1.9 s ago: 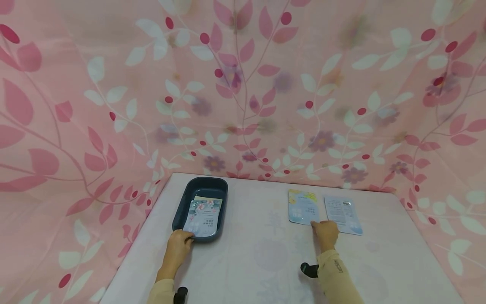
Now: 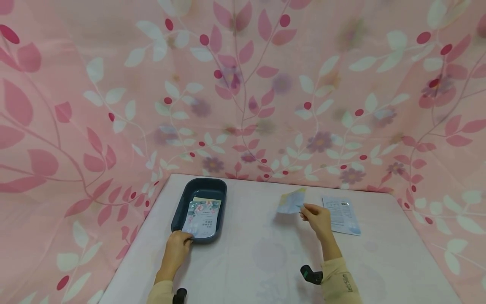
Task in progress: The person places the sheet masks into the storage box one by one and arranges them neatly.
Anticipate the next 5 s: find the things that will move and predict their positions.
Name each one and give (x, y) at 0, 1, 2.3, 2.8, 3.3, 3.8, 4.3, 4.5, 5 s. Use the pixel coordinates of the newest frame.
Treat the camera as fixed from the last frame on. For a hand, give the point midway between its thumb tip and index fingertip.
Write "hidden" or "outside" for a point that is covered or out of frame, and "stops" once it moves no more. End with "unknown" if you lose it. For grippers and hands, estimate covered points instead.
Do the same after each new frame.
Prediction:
yellow and blue sheet mask packet: (292, 202) (268, 196) (249, 196) (239, 199) (228, 201) (219, 207) (215, 212) (212, 214) (205, 216)
right hand: (301, 208) (278, 201) (257, 201) (248, 203) (235, 204) (227, 209) (226, 217) (225, 219) (218, 220)

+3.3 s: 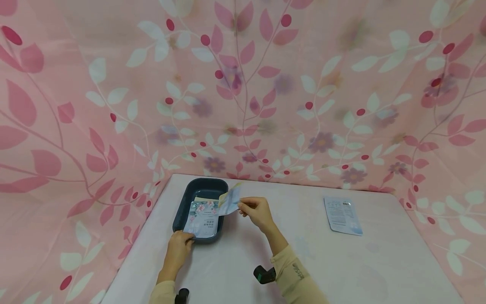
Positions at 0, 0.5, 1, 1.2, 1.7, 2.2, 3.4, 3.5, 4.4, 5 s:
yellow and blue sheet mask packet: (229, 201) (220, 207) (216, 212) (213, 214) (206, 216) stops
right hand: (237, 204) (228, 209) (228, 217) (226, 219) (220, 220) (217, 223) (260, 220) (266, 220) (357, 244) (362, 242)

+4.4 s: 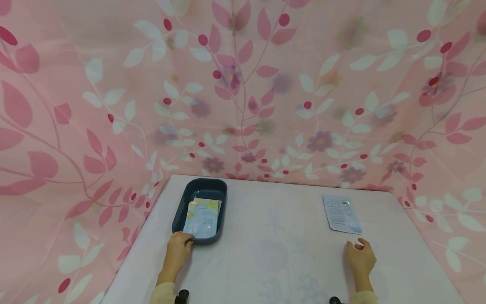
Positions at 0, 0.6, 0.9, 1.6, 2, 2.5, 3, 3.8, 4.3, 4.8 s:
pale blue sheet mask packet: (342, 215) (342, 215) (342, 215) (342, 215) (341, 214) (341, 214) (341, 212) (338, 215) (335, 214) (332, 209)
right hand: (356, 243) (361, 241) (357, 234) (357, 233) (364, 233) (358, 232) (356, 233) (352, 237) (352, 233) (347, 221)

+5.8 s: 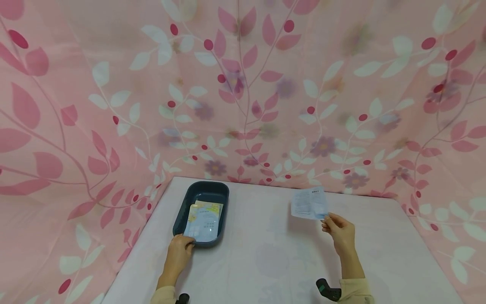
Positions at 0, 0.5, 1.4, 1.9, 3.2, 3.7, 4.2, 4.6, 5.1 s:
pale blue sheet mask packet: (309, 203) (288, 201) (260, 198) (240, 202) (216, 214) (212, 217) (209, 217) (207, 217) (204, 219)
right hand: (323, 217) (303, 213) (273, 209) (254, 211) (229, 221) (226, 224) (220, 226) stops

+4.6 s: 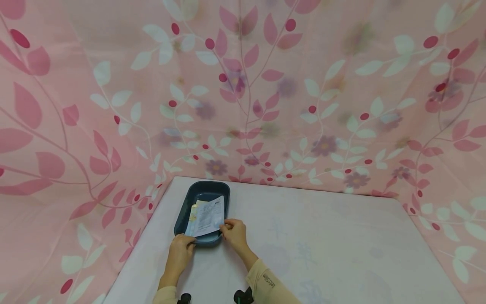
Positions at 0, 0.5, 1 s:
right hand: (219, 227) (220, 227) (230, 226)

